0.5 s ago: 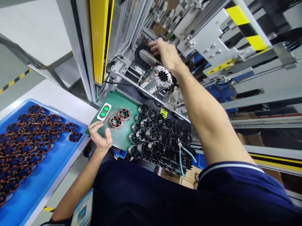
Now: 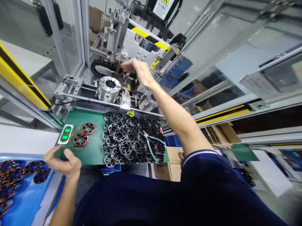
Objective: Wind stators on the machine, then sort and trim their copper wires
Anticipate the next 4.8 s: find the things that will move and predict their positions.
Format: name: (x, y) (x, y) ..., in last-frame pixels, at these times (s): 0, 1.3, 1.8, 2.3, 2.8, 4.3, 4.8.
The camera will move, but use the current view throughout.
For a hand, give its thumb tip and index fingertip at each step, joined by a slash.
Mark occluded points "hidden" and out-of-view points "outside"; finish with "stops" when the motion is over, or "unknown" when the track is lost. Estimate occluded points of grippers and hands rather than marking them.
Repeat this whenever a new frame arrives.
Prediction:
copper-wound stator: (81, 140) hidden (104, 217) outside (131, 218) (126, 207) (128, 195)
right hand: (135, 56)/(120, 66) (168, 145)/(165, 139) (167, 148)/(162, 143) outside (137, 214)/(141, 221) (151, 221)/(142, 209) (136, 214)/(136, 208)

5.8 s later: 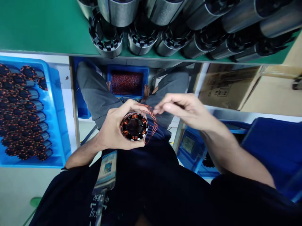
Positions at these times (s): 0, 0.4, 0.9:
copper-wound stator: (134, 127) (138, 139) (128, 125)
left hand: (146, 141)/(148, 114) (154, 152)/(156, 129) (153, 137)/(130, 108)
right hand: (153, 114)/(151, 113) (163, 130)/(167, 121) (161, 144)/(150, 144)

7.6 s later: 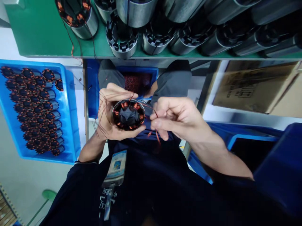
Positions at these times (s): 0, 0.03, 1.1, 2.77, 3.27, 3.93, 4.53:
copper-wound stator: (128, 116) (128, 114) (123, 113) (128, 116) (137, 119) (145, 132) (162, 117)
right hand: (150, 130)/(152, 120) (152, 132)/(154, 122) (138, 123)/(140, 125) unknown

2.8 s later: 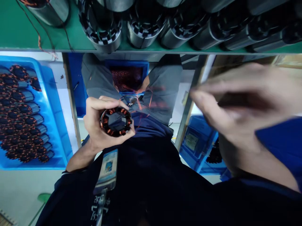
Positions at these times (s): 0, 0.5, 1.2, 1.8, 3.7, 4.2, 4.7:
copper-wound stator: (116, 122) (125, 124) (136, 137) (153, 117) (126, 115) (117, 114) (121, 116)
left hand: (147, 140)/(122, 107) (149, 131)/(131, 108) (155, 142)/(145, 123) (133, 163)/(138, 139) (125, 105)/(133, 107) (116, 108)/(122, 106) (135, 123)/(130, 104)

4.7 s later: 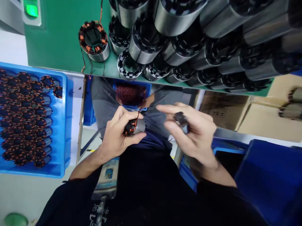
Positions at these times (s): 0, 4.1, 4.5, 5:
copper-wound stator: (134, 127) (121, 112) (128, 122) (127, 123)
wire cutters with light blue handles: (182, 121) (133, 104) (143, 125) (151, 131)
left hand: (146, 133)/(142, 118) (125, 112)/(120, 110) (118, 130)/(125, 111) unknown
right hand: (162, 124)/(156, 112) (127, 106)/(127, 110) (134, 137)/(134, 131) (150, 132)/(133, 120)

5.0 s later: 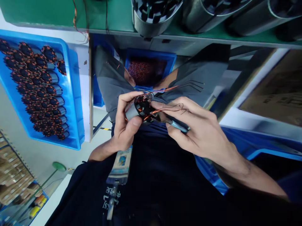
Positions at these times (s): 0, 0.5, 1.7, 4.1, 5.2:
copper-wound stator: (139, 109) (138, 110) (143, 110) (65, 88) (31, 76)
wire cutters with light blue handles: (173, 122) (169, 118) (169, 112) hidden (141, 121)
right hand: (169, 122)/(148, 105) (162, 120)/(149, 105) (167, 113)/(152, 95) unknown

